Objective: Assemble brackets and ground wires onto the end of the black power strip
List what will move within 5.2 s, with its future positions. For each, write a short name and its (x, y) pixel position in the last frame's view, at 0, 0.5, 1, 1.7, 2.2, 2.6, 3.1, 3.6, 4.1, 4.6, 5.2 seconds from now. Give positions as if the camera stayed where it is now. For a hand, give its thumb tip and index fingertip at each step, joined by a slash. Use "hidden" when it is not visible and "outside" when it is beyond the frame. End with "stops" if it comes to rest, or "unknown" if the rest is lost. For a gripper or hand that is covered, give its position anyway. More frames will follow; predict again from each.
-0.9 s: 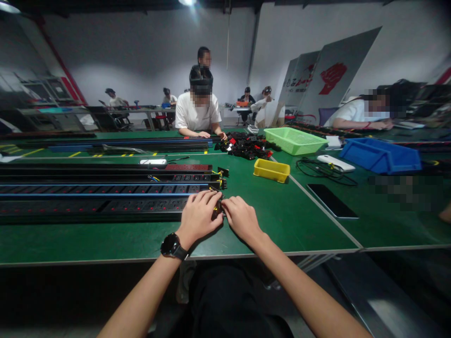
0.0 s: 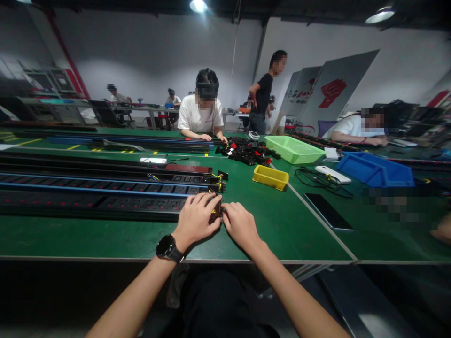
left hand: (219, 216)/(223, 198) (222, 218)/(223, 197) (218, 212)/(218, 196) (209, 197)/(211, 190) (195, 220)/(188, 231) (186, 226)/(178, 239) (185, 228)/(177, 242) (187, 230)/(185, 245) (193, 234)/(184, 249) (211, 188)/(207, 188) (216, 191)/(211, 191)
right hand: (224, 212)/(221, 209) (227, 213)/(222, 207) (228, 210)/(224, 205) (232, 207)/(228, 203) (235, 204)/(230, 205) (240, 205)/(234, 211) (235, 213)/(233, 213) (242, 228)/(241, 225) (230, 198)/(231, 200) (216, 191)/(218, 193) (220, 195)/(220, 201)

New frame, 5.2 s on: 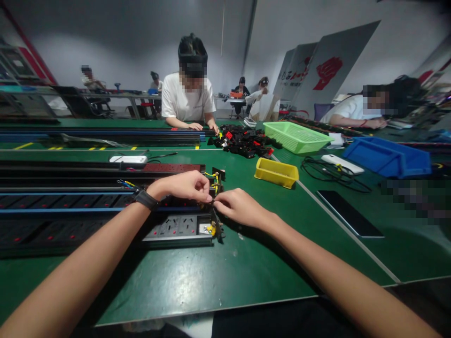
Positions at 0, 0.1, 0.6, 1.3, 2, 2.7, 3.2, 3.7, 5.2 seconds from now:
black metal end bracket: (214, 205) (216, 203) (221, 197) (220, 202) (220, 200) (218, 201) (216, 201) stops
right hand: (215, 204)/(217, 211) (219, 202)/(220, 210) (228, 199)/(222, 199) (224, 196)/(222, 199) (224, 195)/(221, 200) (220, 199)/(219, 200) (216, 200)/(216, 199) (217, 200)/(215, 200) (215, 198)/(212, 198)

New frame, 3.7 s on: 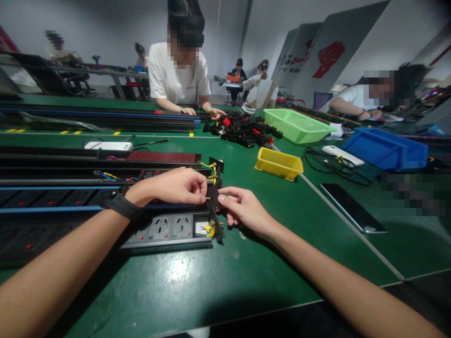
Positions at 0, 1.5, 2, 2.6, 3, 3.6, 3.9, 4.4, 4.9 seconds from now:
black metal end bracket: (214, 198) (211, 199) (209, 200) (207, 203) (210, 204) (208, 202) (207, 202) (204, 200) (210, 197)
left hand: (204, 202)/(202, 201) (203, 201)/(204, 199) (201, 197)/(198, 195) (211, 194)/(202, 191) (211, 200)/(200, 190) (210, 198)/(203, 187) (209, 196)/(204, 188) (209, 182)/(204, 188) (205, 194)/(199, 195)
right hand: (216, 197)/(212, 195) (214, 194)/(209, 194) (208, 200)/(203, 193) (210, 200)/(200, 193) (213, 207)/(200, 190) (205, 197)/(198, 193) (204, 197)/(199, 195) (202, 197)/(203, 190) (214, 199)/(206, 191)

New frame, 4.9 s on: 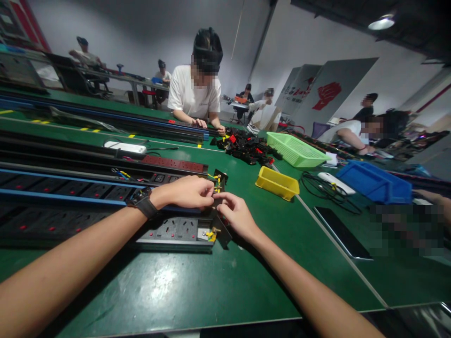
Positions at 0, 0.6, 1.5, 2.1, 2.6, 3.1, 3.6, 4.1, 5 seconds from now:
black metal end bracket: (215, 205) (238, 203) (236, 205) (219, 200) (222, 200) (217, 201) stops
left hand: (211, 201)/(205, 202) (206, 208)/(202, 205) (204, 208)/(201, 205) (201, 206)/(200, 205) stops
right hand: (218, 208)/(211, 199) (242, 197)/(234, 191) (240, 198)/(233, 193) (222, 201)/(220, 189) (225, 200)/(223, 188) (221, 203)/(219, 192) stops

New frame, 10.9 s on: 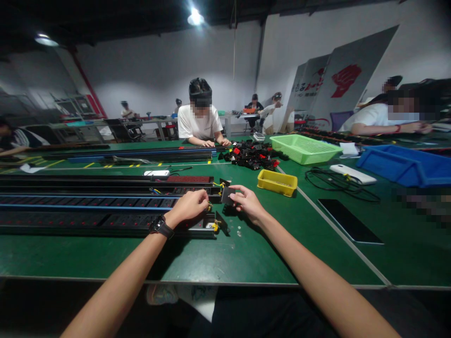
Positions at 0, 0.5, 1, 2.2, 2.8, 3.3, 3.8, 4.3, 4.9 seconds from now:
black metal end bracket: (228, 196) (229, 195) (229, 196) (233, 204) (234, 204) (234, 205) (234, 205) (234, 205) (243, 204)
left hand: (207, 201)/(207, 204) (209, 204)/(206, 204) (211, 202)/(206, 204) (207, 203)/(204, 203) (207, 199)/(205, 202) (203, 195)/(200, 199) (202, 193)/(203, 197) (217, 211)/(218, 215) (211, 212)/(211, 215)
right hand: (228, 196)/(229, 189) (229, 196)/(229, 189) (230, 195)/(229, 189) (235, 202)/(229, 197) (235, 202)/(230, 198) (235, 202)/(230, 198) (235, 203)/(230, 198) (232, 204)/(228, 199) (238, 199)/(237, 196)

